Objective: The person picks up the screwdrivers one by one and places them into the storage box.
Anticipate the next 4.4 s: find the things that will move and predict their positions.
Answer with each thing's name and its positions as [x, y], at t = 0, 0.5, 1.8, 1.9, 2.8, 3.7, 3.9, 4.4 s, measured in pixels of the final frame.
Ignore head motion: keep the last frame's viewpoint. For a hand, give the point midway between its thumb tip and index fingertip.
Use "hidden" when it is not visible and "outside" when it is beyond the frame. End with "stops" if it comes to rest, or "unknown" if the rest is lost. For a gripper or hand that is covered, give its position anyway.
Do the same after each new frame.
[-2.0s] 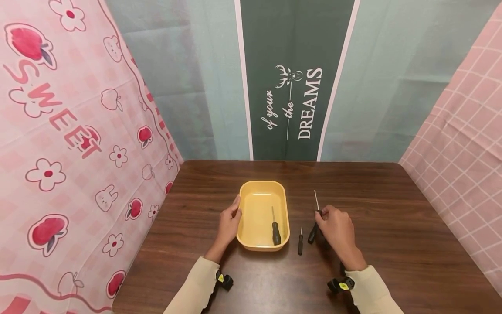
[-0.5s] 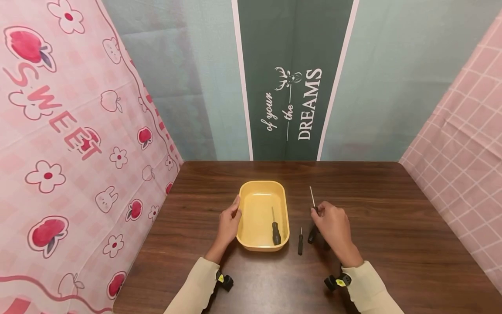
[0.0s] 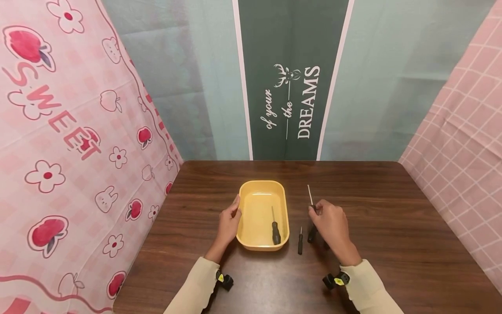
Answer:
black-handled screwdriver with long shaft: [313, 207] [309, 206] [299, 206] [298, 206] [291, 208] [285, 211] stops
right hand: [319, 211] [315, 211] [305, 211] [304, 211] [297, 213] [290, 216] stops

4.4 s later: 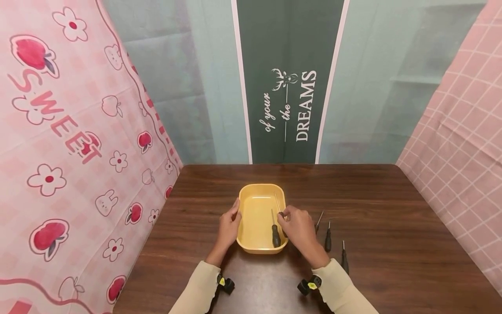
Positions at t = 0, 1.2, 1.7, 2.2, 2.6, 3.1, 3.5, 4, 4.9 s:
black-handled screwdriver with long shaft: [282, 214] [275, 215] [273, 215] [270, 215] [266, 215] [263, 217] [263, 217] [263, 218] [263, 221]
right hand: [286, 218] [280, 219] [278, 220] [275, 220] [272, 220] [269, 222] [269, 221] [270, 224] [269, 227]

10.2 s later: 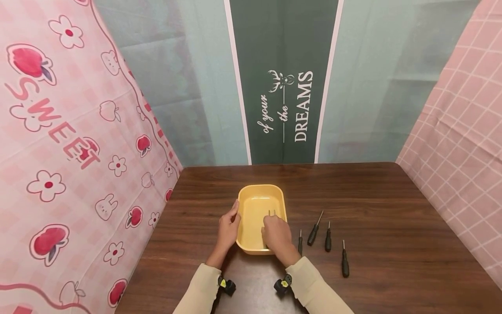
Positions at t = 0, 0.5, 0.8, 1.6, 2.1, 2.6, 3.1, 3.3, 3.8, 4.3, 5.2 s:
right hand: [271, 231] [269, 230] [268, 230] [262, 227] [262, 227] [267, 228] [270, 227] [272, 227] [276, 228] [280, 229] [290, 233]

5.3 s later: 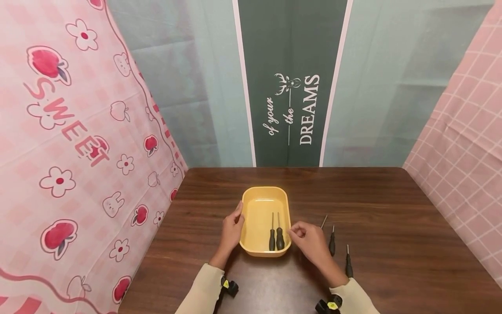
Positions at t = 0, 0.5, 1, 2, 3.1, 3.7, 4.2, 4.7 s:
right hand: [295, 235] [299, 239] [305, 241] [314, 244] [325, 248] [329, 252] [334, 252] [339, 253]

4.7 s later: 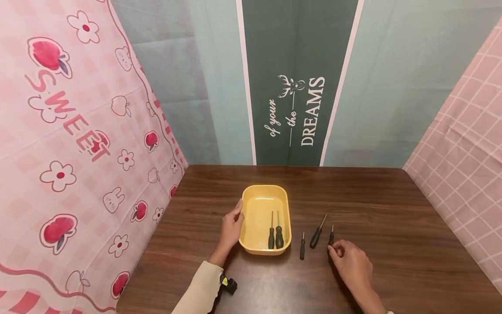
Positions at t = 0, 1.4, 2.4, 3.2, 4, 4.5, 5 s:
black-handled screwdriver: hidden hidden [346, 266] [346, 267] [341, 263] [332, 247] [328, 240]
right hand: [339, 252] [351, 257] [356, 261] [355, 260] [349, 254] [339, 238] [334, 231]

